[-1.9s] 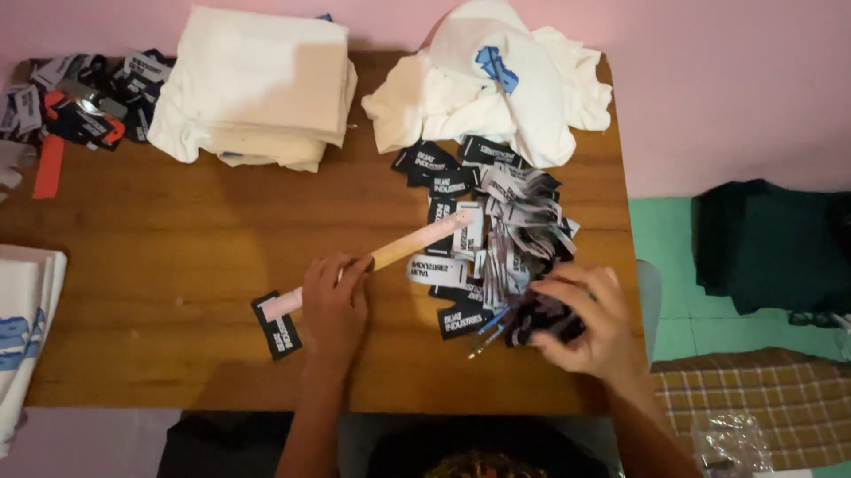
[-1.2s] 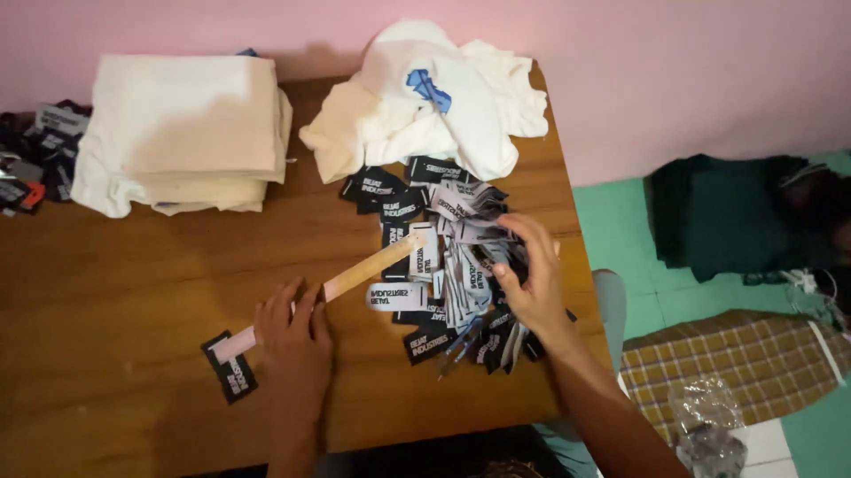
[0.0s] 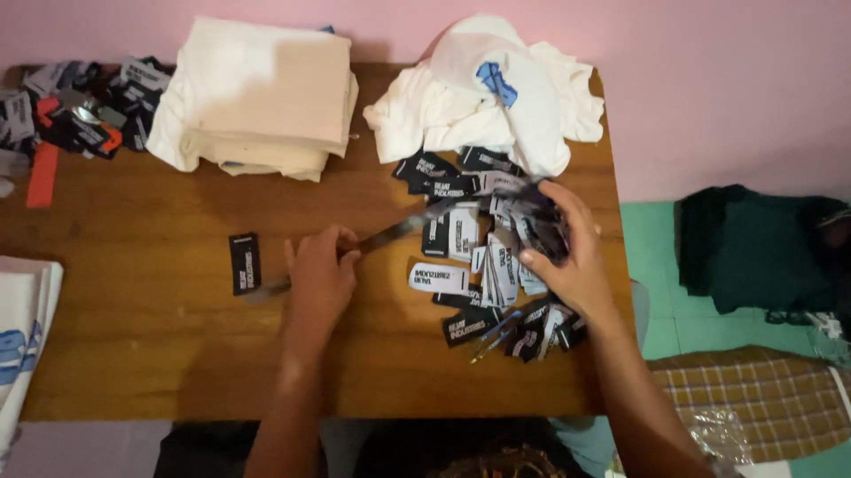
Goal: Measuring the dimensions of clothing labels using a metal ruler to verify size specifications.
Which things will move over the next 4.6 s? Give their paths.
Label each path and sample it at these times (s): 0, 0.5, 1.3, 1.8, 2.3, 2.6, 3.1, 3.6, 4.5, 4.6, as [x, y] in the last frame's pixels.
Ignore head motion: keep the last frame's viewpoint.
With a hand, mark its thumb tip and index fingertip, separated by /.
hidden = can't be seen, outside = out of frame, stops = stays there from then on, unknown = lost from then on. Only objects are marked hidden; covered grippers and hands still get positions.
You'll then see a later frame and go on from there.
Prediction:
metal ruler: [352, 248] [440, 223] [571, 198] [563, 206] [529, 164] [550, 168] [471, 184] [442, 185] [564, 158] [556, 157]
blue thread snips: [496, 335] [496, 335] [496, 335] [484, 324] [419, 256] [410, 250] [379, 246] [333, 264] [510, 255] [511, 259]
pile of black and white labels: [503, 252] [505, 256] [505, 256] [505, 256] [505, 256] [502, 233] [435, 259] [389, 253] [393, 242] [392, 243]
left hand: [354, 250]/[351, 244] [433, 231]/[432, 214] [489, 336]/[476, 320] [475, 334]/[481, 329] [411, 265]/[410, 255] [407, 255]/[403, 249] [398, 261]/[396, 234] [349, 267]/[336, 260] [517, 269]/[511, 261] [520, 269]/[513, 260]
right hand: [515, 252]/[540, 190] [501, 220]/[541, 158] [617, 190]/[605, 185] [609, 199]/[597, 200] [583, 155]/[573, 152] [600, 162]/[590, 158] [505, 178]/[494, 174] [472, 177]/[462, 174] [624, 160]/[608, 158] [618, 158]/[604, 154]

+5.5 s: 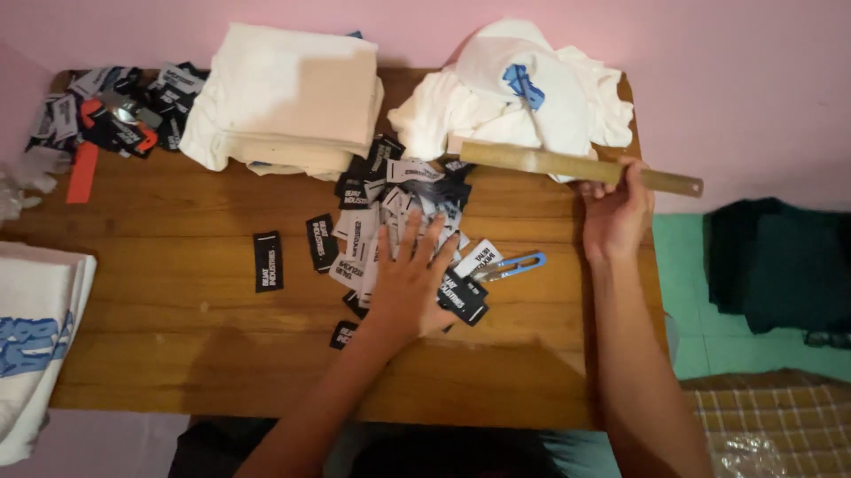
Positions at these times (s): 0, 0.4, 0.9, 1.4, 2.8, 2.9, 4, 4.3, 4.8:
metal ruler: [581, 169] [563, 177] [534, 195] [538, 183] [545, 162] [542, 154] [564, 162] [565, 174] [577, 176]
pile of black and white labels: [399, 239] [298, 245] [271, 264] stops
black label with white back: [479, 259] [479, 259] [479, 259] [479, 259] [490, 252] [489, 242] [452, 183] [460, 186] [467, 185]
left hand: [451, 316]/[455, 235] [332, 307]/[343, 245] [378, 339]/[323, 214] [467, 285]/[454, 250] [489, 253]/[478, 243] [494, 245]/[485, 237] [448, 174]/[446, 168] [458, 181]/[453, 173] [460, 183]/[457, 166]
right hand: [639, 158]/[623, 156] [616, 161]/[602, 162] [578, 175]/[567, 186] [587, 160]/[572, 166] [614, 154]/[591, 144] [612, 154]/[590, 146] [611, 147]/[595, 151] [543, 174]/[547, 173] [547, 172]/[547, 175]

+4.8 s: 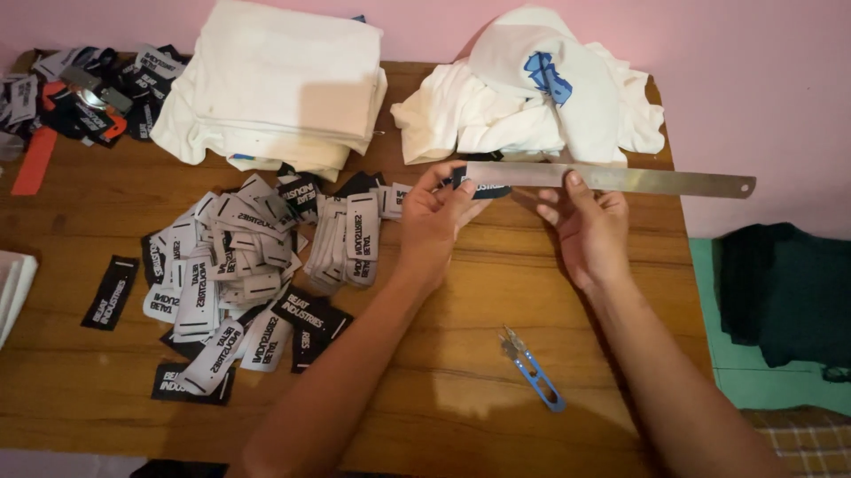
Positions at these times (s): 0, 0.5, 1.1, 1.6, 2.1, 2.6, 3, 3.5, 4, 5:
metal ruler: [609, 179] [598, 185] [616, 193] [613, 193] [618, 192] [624, 190] [618, 191] [640, 188] [638, 188] [630, 185]
black label with white back: [480, 185] [493, 189] [504, 195] [502, 197] [503, 198] [505, 199] [503, 198] [508, 220] [494, 214] [483, 212]
left hand: [472, 182]/[469, 163] [478, 184]/[483, 166] [480, 185]/[486, 166] [479, 187]/[486, 168] [480, 184]/[487, 166] [482, 186]/[489, 169] [478, 183]/[486, 170] [500, 209]/[492, 191] [503, 214]/[496, 187] [496, 195]/[488, 178]
right hand: [570, 175]/[570, 179] [566, 178]/[542, 156] [549, 181]/[549, 167] [555, 189]/[549, 168] [551, 193]/[554, 158] [551, 191]/[557, 157] [547, 193]/[553, 158] [546, 203]/[548, 175] [546, 201]/[545, 174] [552, 194]/[555, 168]

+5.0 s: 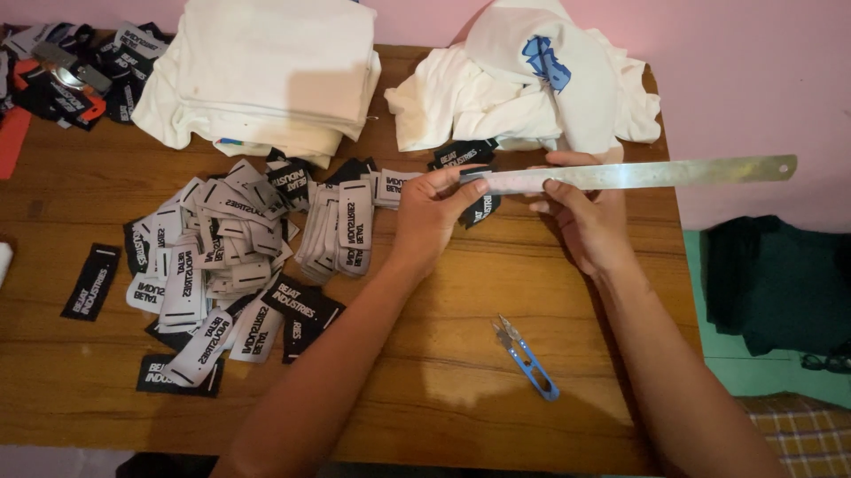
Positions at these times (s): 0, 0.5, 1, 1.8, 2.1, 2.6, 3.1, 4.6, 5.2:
metal ruler: [628, 175] [625, 176] [621, 178] [624, 177] [625, 177] [609, 185] [601, 185] [620, 179] [621, 178]
black label with white back: [479, 202] [474, 205] [475, 202] [475, 201] [478, 206] [484, 198] [493, 196] [494, 192] [496, 190]
left hand: [492, 184]/[484, 168] [487, 182]/[480, 171] [483, 182]/[476, 172] [488, 181]/[482, 171] [487, 185]/[477, 169] [477, 181]/[467, 168] [479, 182]/[466, 168] stops
right hand: [548, 184]/[552, 158] [543, 183]/[547, 162] [543, 183]/[546, 163] [544, 181]/[549, 163] [545, 184]/[549, 165] [534, 186]/[532, 161] [545, 185]/[535, 138] [541, 176]/[551, 158] [542, 176]/[553, 158]

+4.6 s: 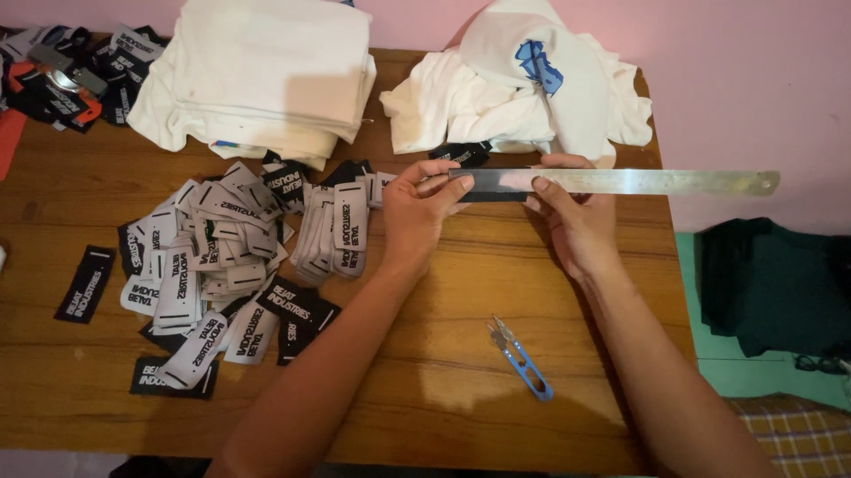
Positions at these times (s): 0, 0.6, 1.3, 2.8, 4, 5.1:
metal ruler: [613, 181] [613, 180] [624, 176] [623, 180] [621, 181] [645, 173]
black label with white back: [489, 194] [491, 192] [498, 200] [473, 203] [470, 200] [465, 185]
right hand: [535, 178]/[545, 160] [536, 178]/[547, 160] [538, 179]/[551, 164] [548, 178]/[561, 162] [547, 178]/[559, 163] [586, 158]/[601, 146]

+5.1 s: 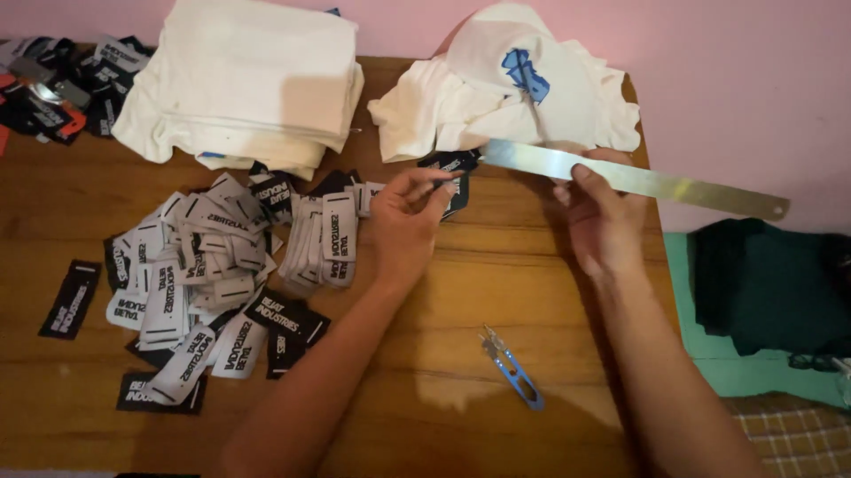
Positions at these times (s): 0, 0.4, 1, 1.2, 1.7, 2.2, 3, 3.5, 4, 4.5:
metal ruler: [634, 179] [662, 181] [660, 181] [661, 183] [668, 179] [666, 179] [641, 196] [608, 189] [622, 187] [598, 193]
black label with white back: [453, 194] [490, 235] [491, 218] [494, 220] [515, 205] [532, 204] [532, 204] hidden hidden hidden
black label with white back: [376, 197] [376, 197] [376, 197] [376, 197] [376, 197] [376, 197] [409, 193] [449, 196] [477, 194] [482, 187]
left hand: [456, 187]/[448, 173] [487, 217]/[482, 206] [476, 236]/[488, 212] [490, 241]/[492, 222] [528, 280]/[511, 225] [535, 251]/[520, 201] [423, 177]/[416, 175] [443, 180]/[439, 176] [486, 203]/[487, 184] [487, 197]/[481, 181]
right hand: [575, 165]/[590, 152] [607, 158]/[622, 150] [591, 163]/[606, 153] [590, 163]/[603, 154] [596, 160]/[611, 151] [591, 162]/[604, 151] [544, 179]/[555, 171] [542, 187]/[556, 171] [527, 194]/[537, 171] [529, 193]/[532, 158]

